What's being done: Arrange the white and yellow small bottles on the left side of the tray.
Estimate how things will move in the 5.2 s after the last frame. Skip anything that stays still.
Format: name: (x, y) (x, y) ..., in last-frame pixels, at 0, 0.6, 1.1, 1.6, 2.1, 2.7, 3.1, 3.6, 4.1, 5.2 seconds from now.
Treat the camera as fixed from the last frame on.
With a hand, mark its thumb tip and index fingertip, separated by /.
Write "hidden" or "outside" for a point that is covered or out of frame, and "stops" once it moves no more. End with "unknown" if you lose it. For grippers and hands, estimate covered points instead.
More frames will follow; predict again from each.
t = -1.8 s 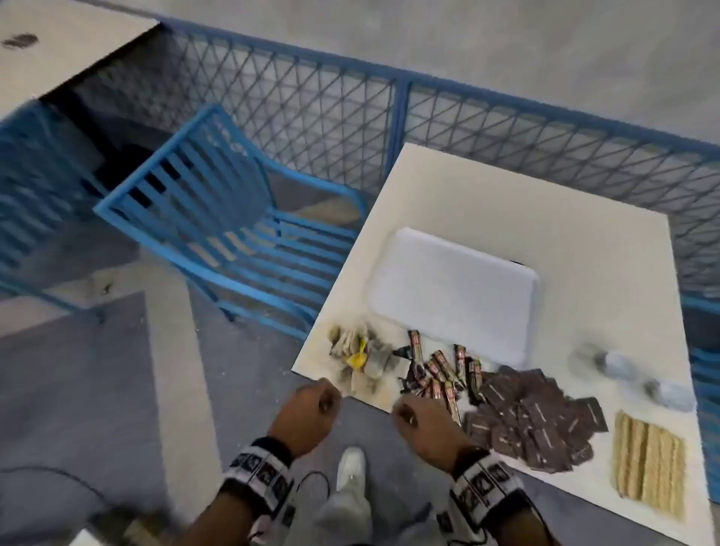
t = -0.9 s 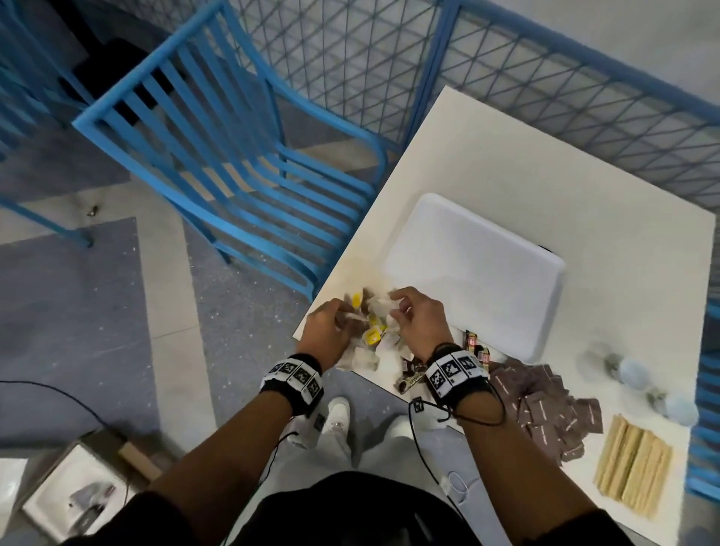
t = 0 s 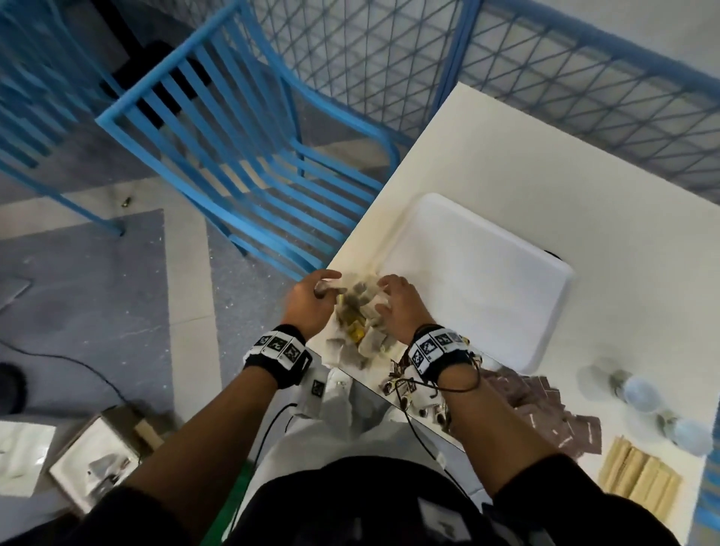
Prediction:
white tea bag with yellow tag: hidden hidden hidden hidden (404, 280) (406, 268) (397, 288) (392, 311) (395, 280) (411, 236)
bunch of white tea bags: (331, 287) (347, 269) (371, 282) (370, 262) (358, 231) (379, 283) (369, 288) hidden hidden (379, 250)
left hand: (327, 292)/(340, 280) (357, 271)/(358, 268) (372, 280)/(384, 280) (371, 262)/(381, 263) (358, 234)/(362, 236) (401, 266)/(406, 270) (390, 292)/(390, 287) (385, 317)/(385, 308) (386, 285)/(389, 277) (397, 239)/(399, 244)
right hand: (380, 309)/(379, 288) (402, 299)/(403, 295) (386, 275)/(389, 268) (386, 292)/(388, 259) (393, 277)/(389, 284) (402, 261)/(397, 261) (406, 274)/(402, 282) (409, 282)/(408, 284) (387, 291)/(386, 290) (414, 241)/(417, 241)

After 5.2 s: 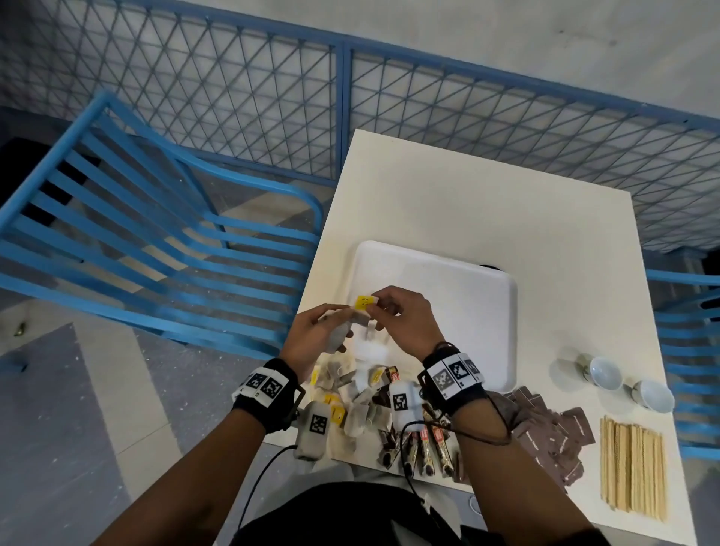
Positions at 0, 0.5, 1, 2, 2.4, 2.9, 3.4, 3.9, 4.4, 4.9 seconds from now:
white tea bag with yellow tag: (363, 306) (374, 262) (368, 252) stops
white tea bag: (371, 333) (371, 333) (371, 333) (371, 333) (370, 337) (380, 318) (372, 302) (365, 288) (363, 267) (362, 261)
bunch of white tea bags: (336, 333) (330, 311) (328, 313) (333, 320) (339, 330) (353, 318) (349, 313) (338, 304) (322, 316) (327, 303)
left hand: (350, 310)/(354, 314) (338, 300)/(340, 303) (331, 306)/(337, 306) (354, 315)/(347, 326) (356, 329)/(359, 329) (373, 322)/(376, 307) (378, 311)/(373, 314) (357, 296)/(355, 302) (323, 308)/(327, 308) (335, 301)/(334, 300)
right hand: (368, 307)/(370, 306) (378, 261)/(380, 261) (368, 248)/(374, 252) (382, 342)/(384, 345) (365, 334)/(373, 328) (377, 313)/(378, 317) (379, 293)/(379, 293) (372, 287)/(375, 288) (370, 269)/(372, 266) (369, 269)/(371, 267)

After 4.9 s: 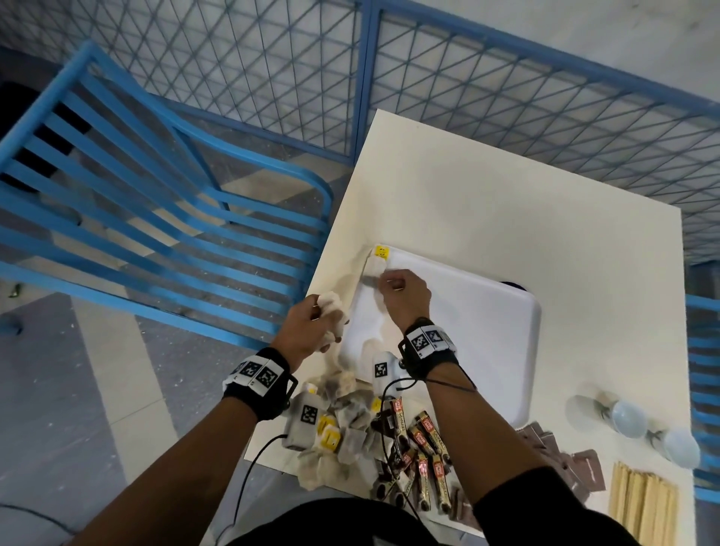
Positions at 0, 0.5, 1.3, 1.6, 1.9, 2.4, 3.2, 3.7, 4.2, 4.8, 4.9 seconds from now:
white tea bag: (330, 302) (351, 303) (355, 302) (368, 291) (368, 288) (369, 282) (372, 275) stops
white tea bag: hidden hidden hidden hidden hidden (330, 314) (339, 307) (347, 311) (369, 298) (367, 291) (367, 290)
bunch of white tea bags: (330, 319) (346, 325) (343, 327) (332, 333) (326, 334) (326, 331) (331, 332) (335, 337) (327, 346) stops
left hand: (339, 317)/(338, 314) (357, 317)/(354, 323) (348, 320)/(351, 327) (339, 320)/(342, 327) (330, 322)/(333, 328) (332, 315)/(333, 316) (344, 312)/(341, 322) (343, 321)/(345, 329) (343, 326)/(338, 333) (332, 333)/(335, 327) (332, 329)/(335, 324)
right hand: (380, 280)/(382, 277) (359, 299)/(359, 299) (356, 308)/(361, 306) (374, 295)/(376, 296) (374, 293)/(376, 295) (377, 286)/(383, 284) (350, 296)/(350, 295) (355, 300)/(359, 295) (375, 305)/(376, 306) (371, 298)/(374, 296) (373, 297)/(378, 295)

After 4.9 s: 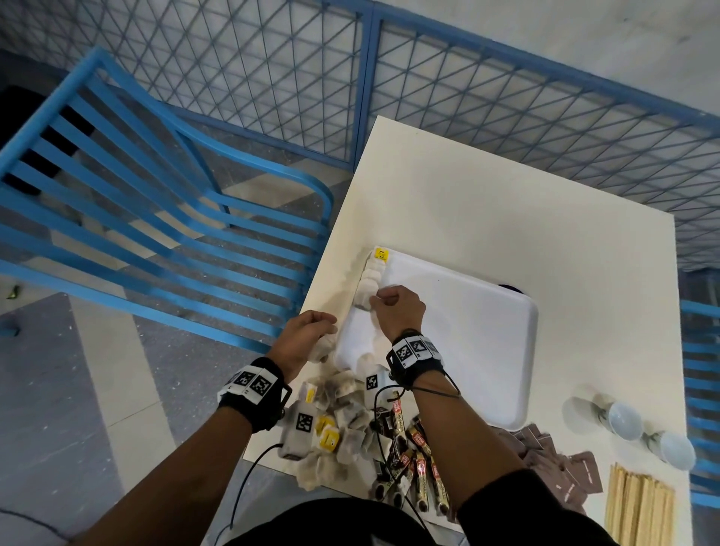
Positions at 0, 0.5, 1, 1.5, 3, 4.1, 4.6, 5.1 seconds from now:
white tea bag: hidden hidden (326, 330) (334, 331) (360, 308) (364, 294) stops
white tea bag: hidden hidden hidden hidden (333, 339) (331, 327) (335, 319) (339, 318)
left hand: (332, 330)/(335, 325) (325, 336)/(331, 322) (331, 319)/(328, 308) (325, 321)/(341, 316) (334, 329)/(339, 323) (323, 330)/(330, 316) (337, 329)/(337, 325) (343, 334)/(341, 328)
right hand: (373, 299)/(378, 296) (361, 307)/(373, 307) (336, 325)/(338, 319) (346, 327)/(345, 320) (364, 315)/(367, 314) (357, 307)/(360, 305) (337, 310)/(336, 301) (346, 310)/(343, 308)

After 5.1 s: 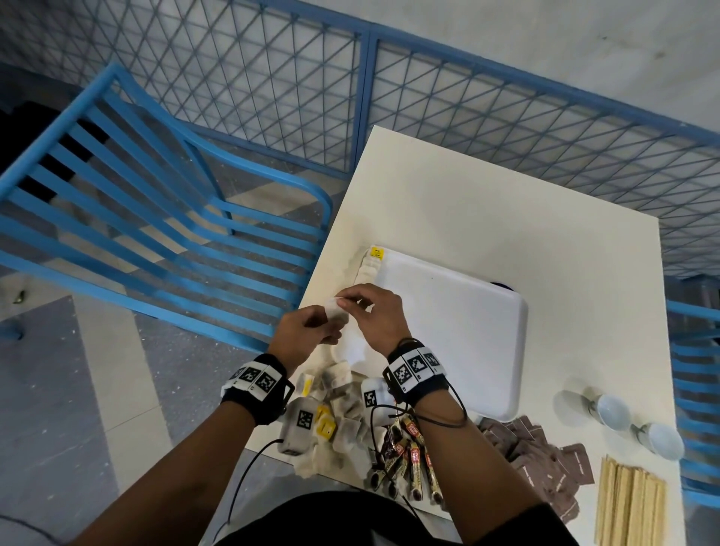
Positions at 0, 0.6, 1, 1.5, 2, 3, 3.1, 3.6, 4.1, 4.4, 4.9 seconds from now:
white tea bag: (335, 308) (352, 301) (358, 312) (357, 310) (357, 302) stops
white tea bag with yellow tag: hidden hidden hidden hidden hidden hidden hidden hidden (326, 380) (334, 365) (332, 368)
bunch of tea bags with yellow tag: hidden hidden hidden hidden (314, 385) (318, 371) (318, 374) (313, 371) (306, 363) stops
left hand: (339, 325)/(337, 319) (334, 325)/(335, 320) (323, 326)/(327, 322) (318, 327)/(323, 324) (302, 389)/(314, 374) (316, 372)/(313, 364) (315, 371)/(319, 374) (326, 383)/(331, 370) (328, 374)/(327, 365) (335, 382)/(333, 372) (327, 379)/(329, 373)
right hand: (342, 301)/(339, 298) (358, 300)/(360, 301) (365, 312)/(366, 312) (365, 310)/(370, 307) (334, 379)/(326, 364) (349, 382)/(340, 367) (337, 385)/(336, 362) (335, 369)/(336, 354) (347, 358)/(336, 357) (356, 347)/(340, 354) (335, 357)/(339, 356)

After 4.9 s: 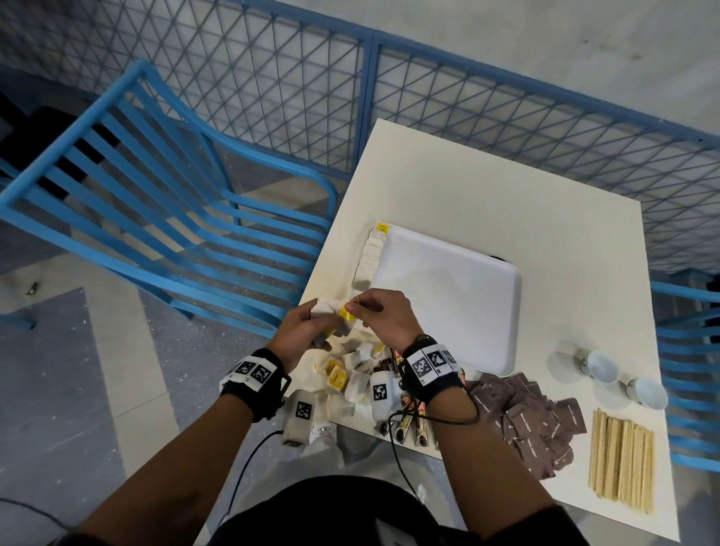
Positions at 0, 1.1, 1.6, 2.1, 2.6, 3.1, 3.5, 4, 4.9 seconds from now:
white tea bag with yellow tag: (345, 316) (355, 312) (351, 306) (347, 298) (363, 287) (360, 278) (361, 274) stops
bunch of tea bags with yellow tag: (323, 312) (327, 308) (325, 305) (322, 301) (320, 296) stops
left hand: (341, 324)/(342, 322) (349, 316)/(349, 313) (347, 309)/(344, 304) (344, 305)/(342, 304) (333, 298)/(335, 298) (326, 293)/(329, 290) (326, 292)/(329, 287) (329, 297)/(330, 289) (332, 287)/(333, 291)
right hand: (348, 305)/(351, 307) (360, 311)/(357, 310) (362, 318)/(355, 320) (354, 288)/(353, 288) (364, 285)/(367, 286) (362, 280)/(366, 280) (360, 281)/(377, 271) (357, 284)/(376, 278) (352, 285)/(351, 287)

